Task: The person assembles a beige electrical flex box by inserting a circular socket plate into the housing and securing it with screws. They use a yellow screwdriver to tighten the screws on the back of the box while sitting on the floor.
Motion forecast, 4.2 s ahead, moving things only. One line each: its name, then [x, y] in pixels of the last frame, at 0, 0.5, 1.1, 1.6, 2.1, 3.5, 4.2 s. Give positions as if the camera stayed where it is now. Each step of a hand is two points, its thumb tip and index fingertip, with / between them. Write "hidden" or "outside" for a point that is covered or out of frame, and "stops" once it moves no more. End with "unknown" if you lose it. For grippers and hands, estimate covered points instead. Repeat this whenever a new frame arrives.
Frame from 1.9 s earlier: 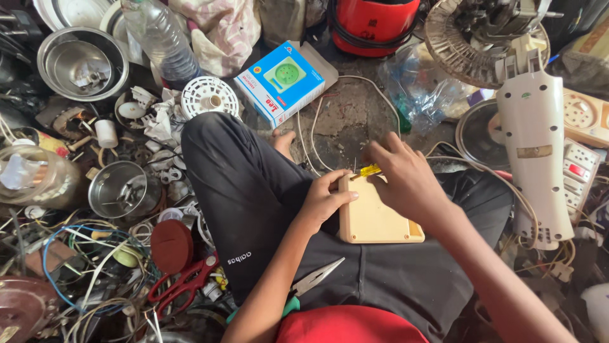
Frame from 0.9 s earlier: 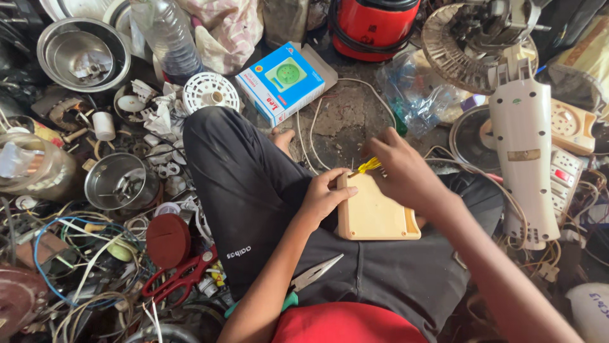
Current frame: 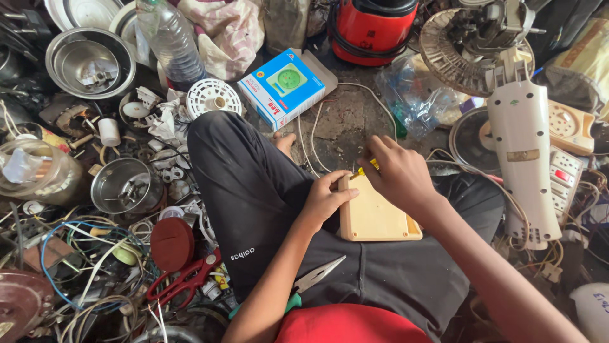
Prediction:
yellow screwdriver: [370, 167] [370, 164] [360, 171] [360, 172] [358, 174] hidden [366, 168]
right hand: [366, 164]/[372, 152] [365, 169]/[367, 151] [371, 163]/[370, 155] [372, 177]/[361, 163] [368, 174]/[373, 167] [370, 168]/[367, 147] [374, 172]/[375, 166]

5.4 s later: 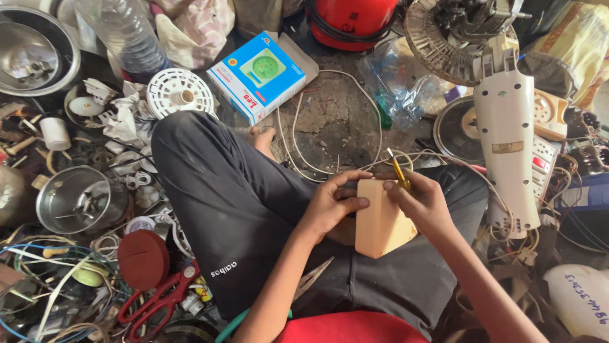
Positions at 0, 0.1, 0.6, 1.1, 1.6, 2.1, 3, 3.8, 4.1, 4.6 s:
beige plastic flex box: [383, 217] [382, 217] [372, 209] [379, 202] [379, 202] [379, 202] [379, 202] [379, 202] [363, 209] [368, 204]
yellow screwdriver: [401, 174] [402, 174] [399, 201] [405, 209] [408, 227] [407, 230] [406, 227] [375, 216] [379, 208] [379, 191]
left hand: [368, 206]/[369, 178] [368, 206]/[369, 179] [349, 189]/[346, 171] [395, 198]/[402, 191] [414, 198]/[419, 195] [416, 197]/[421, 199] [395, 189]/[422, 185] [327, 180]/[332, 169] [350, 206]/[320, 176] [349, 202]/[338, 178]
right hand: [388, 186]/[380, 177] [392, 186]/[383, 179] [396, 209]/[388, 201] [409, 225]/[399, 213] [411, 237]/[396, 222] [404, 244]/[399, 224] [413, 241]/[406, 223] [385, 233]/[377, 216] [386, 222]/[384, 200] [381, 201]/[397, 184]

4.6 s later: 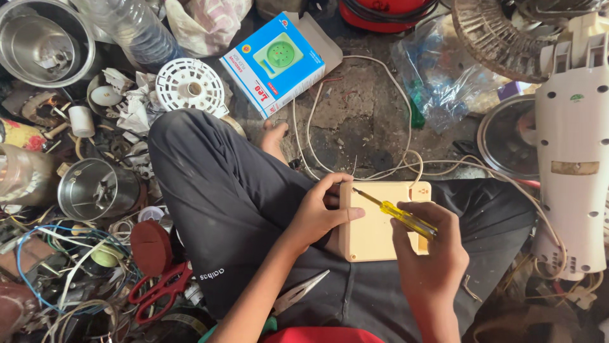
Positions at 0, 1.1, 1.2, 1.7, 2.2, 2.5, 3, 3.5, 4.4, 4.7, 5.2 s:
beige plastic flex box: [383, 220] [384, 218] [382, 218] [380, 217] [379, 219] [379, 220] [379, 220] [380, 225] [377, 235] [374, 239] [380, 234]
yellow screwdriver: [395, 212] [383, 203] [381, 203] [379, 201] [375, 201] [372, 196] [364, 192] [359, 196] [351, 202] [366, 199] [388, 184]
left hand: [361, 215]/[353, 183] [361, 216]/[355, 181] [360, 217]/[355, 182] [361, 216]/[354, 181] [362, 216]/[354, 183] [361, 215]/[353, 187] [364, 208]/[353, 186] [363, 207]/[352, 186] [362, 211]/[350, 192] [363, 214]/[349, 196] [368, 209]/[350, 186]
right hand: [396, 223]/[418, 207] [378, 209]/[390, 185] [378, 208]/[391, 184] [378, 207]/[390, 184] [372, 204]/[383, 197] [367, 200]/[378, 194] [363, 193]/[372, 182] [355, 205]/[351, 182] [379, 214]/[378, 207] [378, 205]/[393, 202] [395, 196]/[407, 188]

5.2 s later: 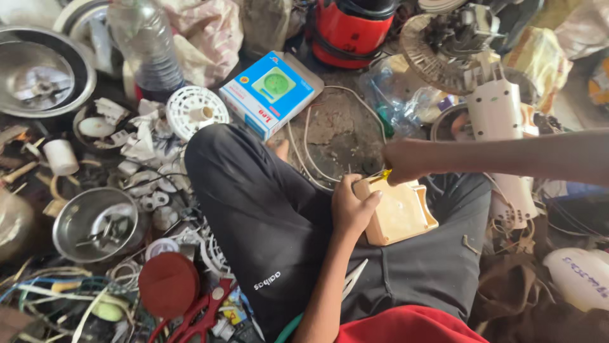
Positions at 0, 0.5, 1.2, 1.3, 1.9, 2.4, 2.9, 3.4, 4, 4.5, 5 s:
beige plastic flex box: [395, 209] [395, 210] [391, 199] [394, 199] [385, 190] [403, 165] [367, 169] [367, 169] [360, 170] stops
yellow screwdriver: [384, 174] [378, 184] [417, 167] [431, 152] [419, 179] [399, 200] [398, 191] [395, 185] [386, 170] [385, 170] [371, 171]
left hand: [379, 192]/[359, 178] [378, 194]/[360, 181] [377, 184]/[362, 169] [378, 181]/[367, 165] [348, 156]/[345, 162] [398, 193]/[381, 176] [346, 193]/[336, 181] stops
right hand: [393, 182]/[399, 175] [390, 191]/[403, 185] [423, 175]/[432, 167] [431, 164]/[444, 156] [408, 184]/[400, 181] [400, 198]/[390, 199] [404, 199]/[406, 182] [397, 192]/[409, 174] [387, 172]/[396, 154] [389, 178]/[389, 163] [388, 178]/[382, 172]

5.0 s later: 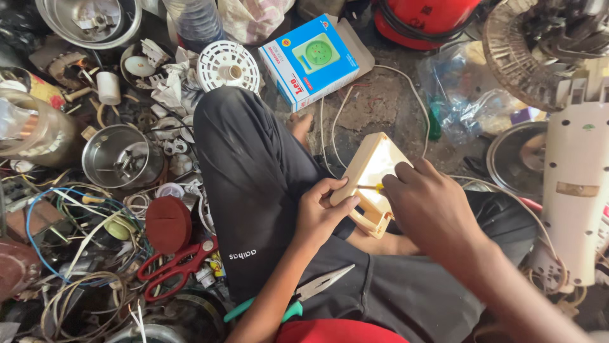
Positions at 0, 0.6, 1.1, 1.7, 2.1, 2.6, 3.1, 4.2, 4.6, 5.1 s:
beige plastic flex box: [374, 182] [363, 180] [362, 188] [361, 188] [360, 189] [365, 192] [365, 187] [366, 186] [370, 194] [403, 208]
yellow screwdriver: [382, 188] [381, 192] [372, 192] [356, 192] [373, 195] [385, 199] [357, 191] [373, 195] [372, 199] [413, 268]
left hand: [354, 199]/[349, 185] [350, 195]/[348, 183] [350, 196]/[347, 186] [347, 197]/[342, 184] [347, 201]/[343, 190] [348, 202]/[342, 188] [347, 199]/[344, 184] [349, 200]/[346, 188] [352, 207]/[348, 192] [363, 225]/[360, 196]
right hand: [399, 201]/[393, 192] [368, 187]/[381, 213] [372, 195]/[385, 193] [385, 215]/[375, 199] [373, 201]/[389, 201] [372, 192]/[389, 214] [382, 207]/[382, 199] [372, 203]/[385, 200] [369, 194]/[380, 212] [420, 274]/[413, 276]

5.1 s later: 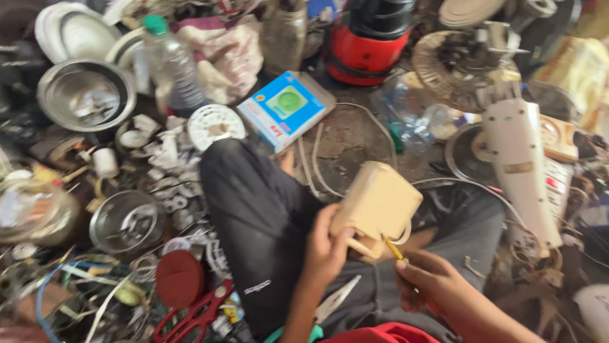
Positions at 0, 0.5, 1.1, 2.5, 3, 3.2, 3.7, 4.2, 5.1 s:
beige plastic flex box: [377, 207] [352, 238] [344, 249] [349, 255] [344, 256] [341, 252] [340, 248] [337, 247] [337, 252]
yellow screwdriver: [398, 255] [386, 203] [375, 215] [362, 215] [359, 212] [355, 210] [357, 203] [352, 205] [363, 206]
left hand: [349, 228]/[341, 206] [311, 235]/[337, 194] [337, 185]/[347, 201] [340, 186]/[349, 204] [333, 180]/[343, 205] [328, 178]/[340, 203] [333, 177]/[341, 199] [330, 176]/[339, 201] [337, 187]/[341, 204]
right hand: [404, 258]/[400, 263] [377, 226]/[368, 214] [384, 221]/[377, 212] [373, 226]/[368, 212] [368, 222]/[374, 215] [364, 220]/[366, 209] [352, 214]/[358, 202] [348, 224]/[349, 200] [350, 203]/[365, 216]

